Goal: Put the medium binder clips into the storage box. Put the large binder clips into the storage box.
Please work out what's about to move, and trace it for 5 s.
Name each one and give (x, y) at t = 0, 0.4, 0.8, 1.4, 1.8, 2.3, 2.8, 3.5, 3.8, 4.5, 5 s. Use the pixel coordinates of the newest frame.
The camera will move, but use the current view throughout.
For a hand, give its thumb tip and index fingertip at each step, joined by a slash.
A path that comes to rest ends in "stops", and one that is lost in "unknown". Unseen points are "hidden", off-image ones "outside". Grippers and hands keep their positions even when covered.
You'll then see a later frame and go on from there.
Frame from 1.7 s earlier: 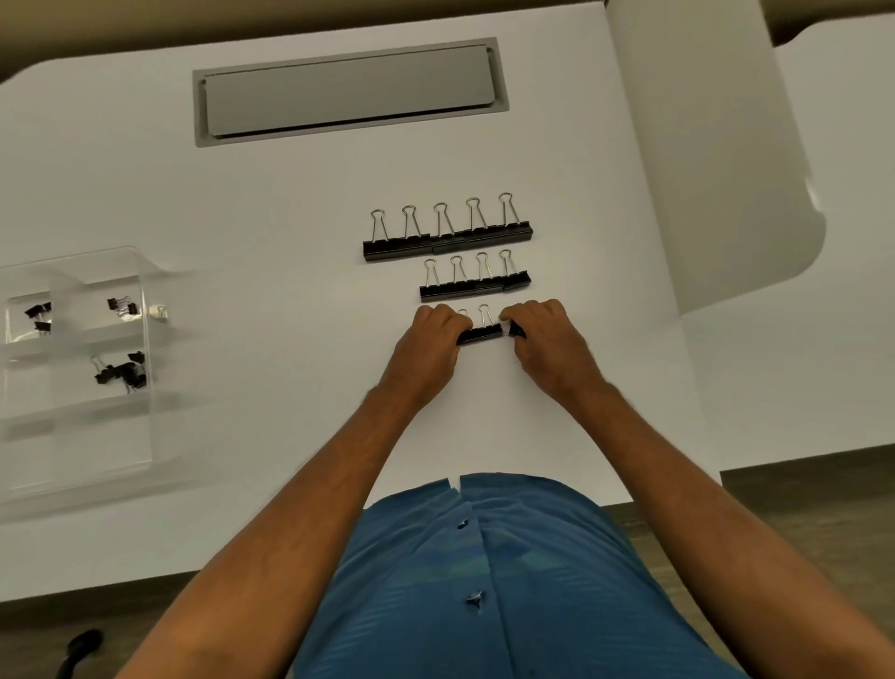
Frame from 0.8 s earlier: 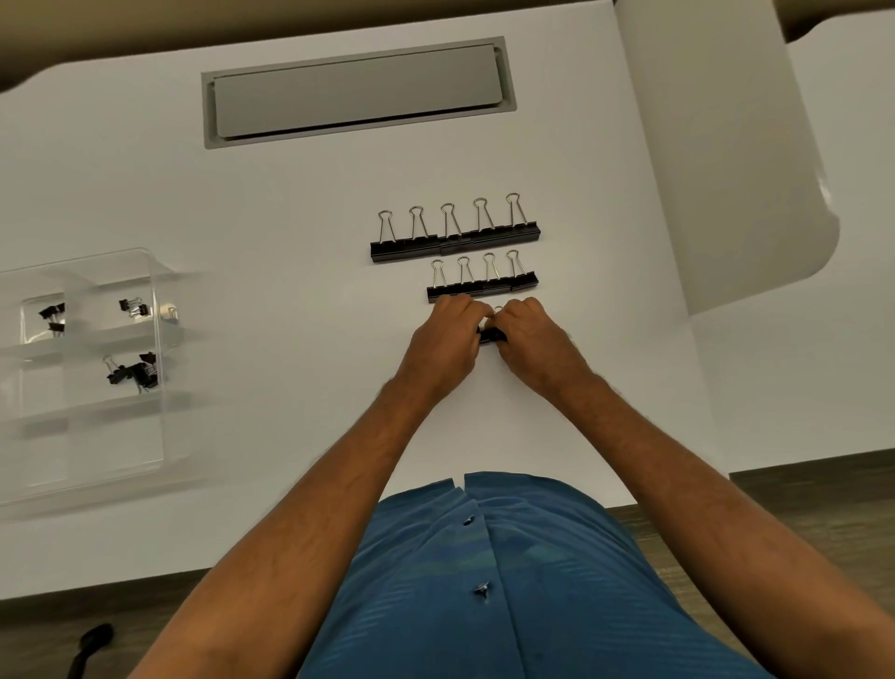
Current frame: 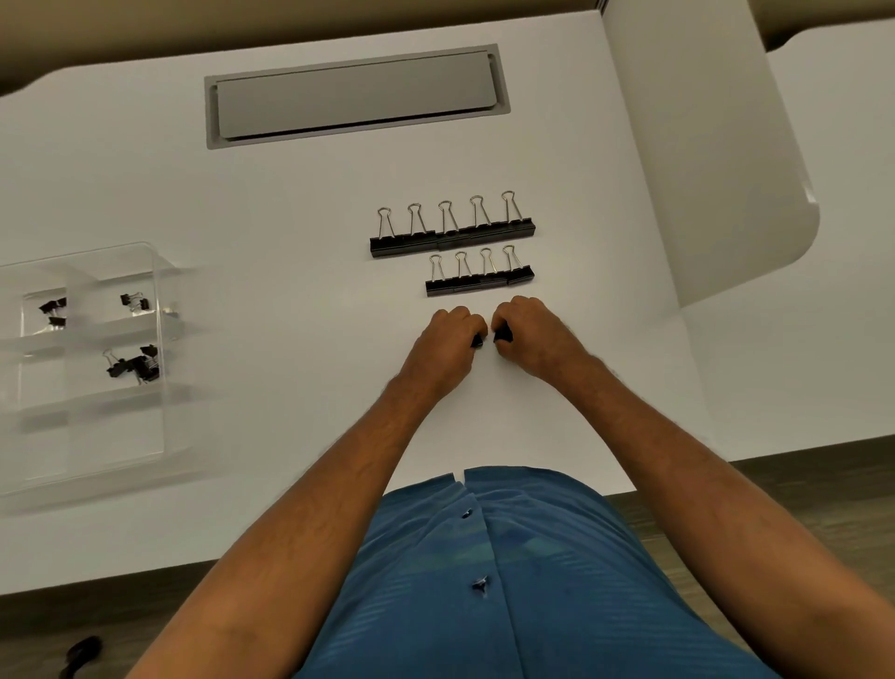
pair of smaller black binder clips: (477, 339) (401, 358) (222, 363) (32, 376) (58, 372) (39, 386) (20, 399) stops
pair of smaller black binder clips: (502, 332) (447, 349) (282, 351) (89, 358) (66, 360) (25, 383) (31, 386) (47, 377) stops
left hand: (475, 342)/(482, 336) (396, 366)/(406, 350) (218, 373)/(228, 351) (27, 389)/(30, 363) (47, 385)/(53, 362) (23, 400)/outside (23, 403)/outside (204, 346)/(194, 319) (328, 318)/(322, 291) (440, 304)/(440, 271) (438, 292)/(438, 285)
right hand: (499, 340)/(497, 329) (438, 361)/(439, 346) (269, 364)/(267, 351) (74, 371)/(64, 356) (52, 373)/(43, 361) (23, 387)/(7, 383) (33, 390)/(9, 385) (267, 334)/(255, 328) (404, 315)/(393, 306) (533, 295)/(518, 272) (533, 290)/(523, 277)

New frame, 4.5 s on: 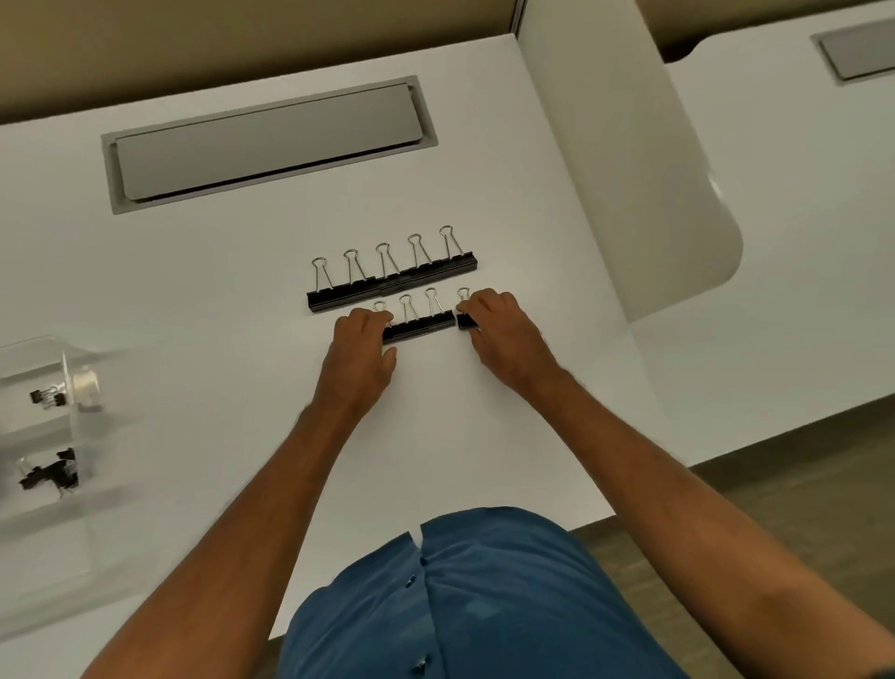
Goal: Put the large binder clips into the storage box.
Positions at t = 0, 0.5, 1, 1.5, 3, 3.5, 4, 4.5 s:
pair of medium black binder clips: (396, 329) (397, 331) (402, 322) (410, 326) (55, 528) (50, 554) (53, 552) (63, 553)
pair of medium black binder clips: (453, 319) (461, 319) (433, 321) (437, 324) (95, 493) (36, 562) (73, 550) (68, 558)
left hand: (390, 355)/(385, 320) (386, 341)/(385, 334) (405, 331)/(399, 315) (408, 335)/(406, 323) (18, 570)/outside (4, 587)/outside (9, 580)/(11, 555) outside/(0, 561)
right hand: (484, 332)/(466, 311) (482, 329)/(471, 317) (449, 324)/(434, 311) (451, 334)/(444, 324) (74, 522)/(58, 504) (26, 577)/(1, 572) (77, 555)/(46, 555) (53, 564)/(24, 555)

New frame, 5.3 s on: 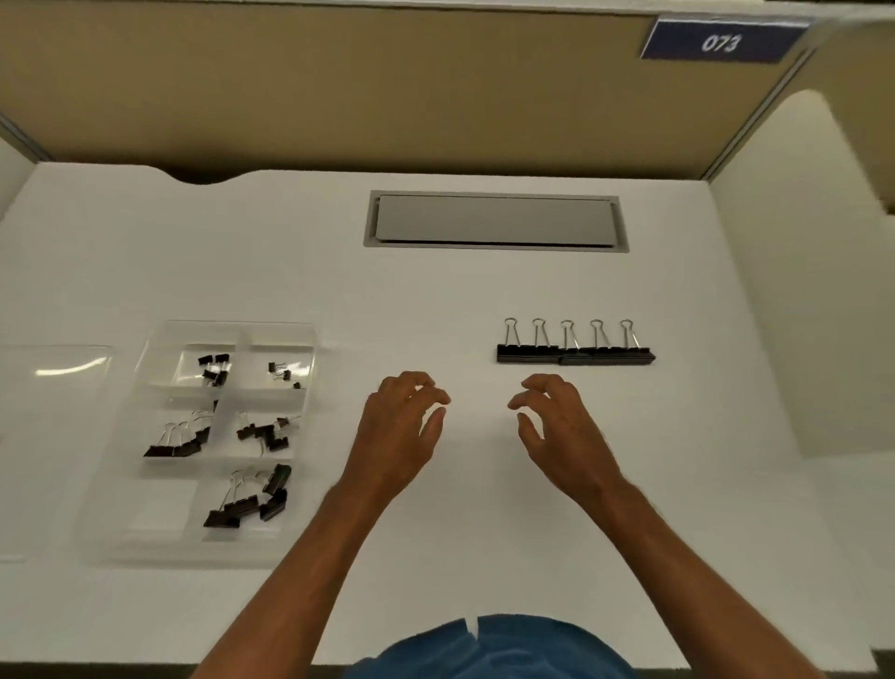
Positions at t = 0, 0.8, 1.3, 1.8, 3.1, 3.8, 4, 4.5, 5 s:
bunch of large black binder clips: (529, 351) (538, 352) (541, 345) (556, 355) (550, 360) (462, 396) (403, 410) (164, 485) (148, 495)
bunch of large black binder clips: (606, 354) (604, 353) (602, 349) (595, 355) (572, 354) (531, 379) (469, 388) (242, 462) (155, 491)
left hand: (438, 412)/(445, 402) (523, 361)/(528, 347) (534, 352)/(541, 335) (546, 361)/(557, 349) (525, 369)/(541, 359) (452, 413)/(463, 385) (395, 427)/(402, 395) (163, 507)/(158, 468) (135, 511)/(152, 482)
right hand: (525, 418)/(515, 406) (654, 372)/(629, 345) (636, 359)/(616, 339) (624, 361)/(606, 344) (591, 368)/(571, 346) (547, 391)/(529, 373) (478, 402)/(463, 378) (250, 481)/(219, 457) (177, 502)/(138, 495)

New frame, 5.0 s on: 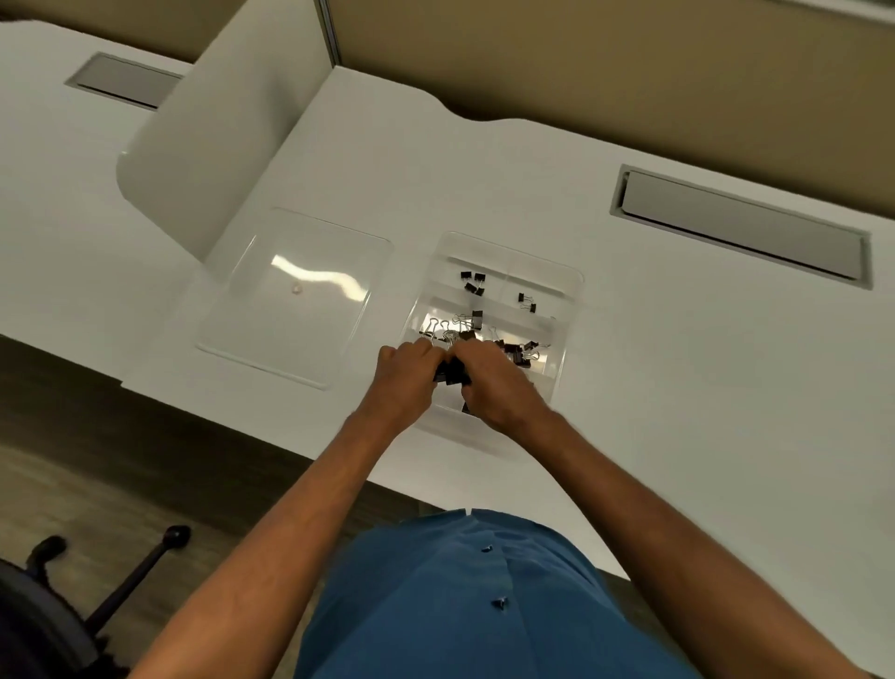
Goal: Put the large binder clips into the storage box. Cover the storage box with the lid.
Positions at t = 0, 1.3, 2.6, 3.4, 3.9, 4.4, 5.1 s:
bunch of large black binder clips: (442, 370) (425, 388) stops
bunch of large black binder clips: (459, 368) (435, 382) (454, 382) stops
clear plastic lid: (296, 290) (296, 290) (296, 290) (296, 290) (300, 291) (437, 179) (491, 316)
left hand: (429, 379)/(445, 361) (415, 379)/(418, 344) (347, 340)/(333, 312) (245, 311)/(215, 301) (215, 281)/(206, 274) (276, 159)/(331, 165) (424, 310)/(419, 285)
right hand: (472, 383)/(450, 367) (439, 383)/(423, 356) (410, 330)/(405, 314) (337, 338)/(357, 324) (358, 288)/(365, 275) (545, 169)/(534, 160) (575, 340)/(593, 315)

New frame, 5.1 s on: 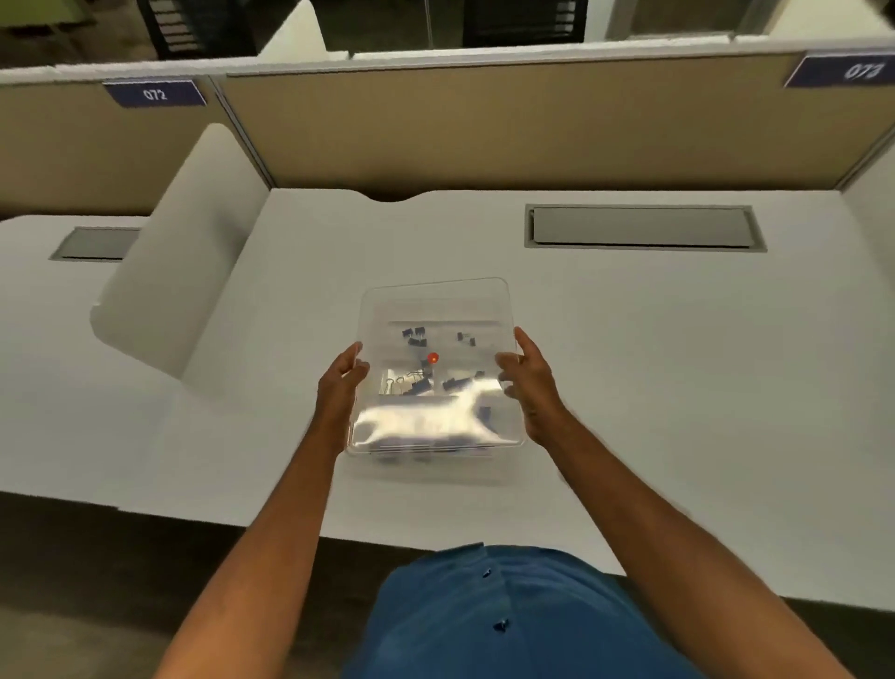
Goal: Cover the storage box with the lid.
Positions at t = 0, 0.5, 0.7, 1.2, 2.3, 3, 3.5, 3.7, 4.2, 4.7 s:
left hand: (367, 369)/(361, 349) (372, 365)/(367, 345) (369, 366)/(368, 349) (371, 367)/(364, 349) (397, 293)/(394, 304) (435, 366)/(409, 331) stops
right hand: (500, 361)/(515, 336) (501, 366)/(510, 348) (501, 364)/(507, 350) (488, 374)/(511, 348) (463, 371)/(502, 343) (462, 357)/(498, 327) (456, 325)/(489, 296) (457, 332)/(486, 302) (449, 407)/(476, 363) (453, 397)/(481, 359)

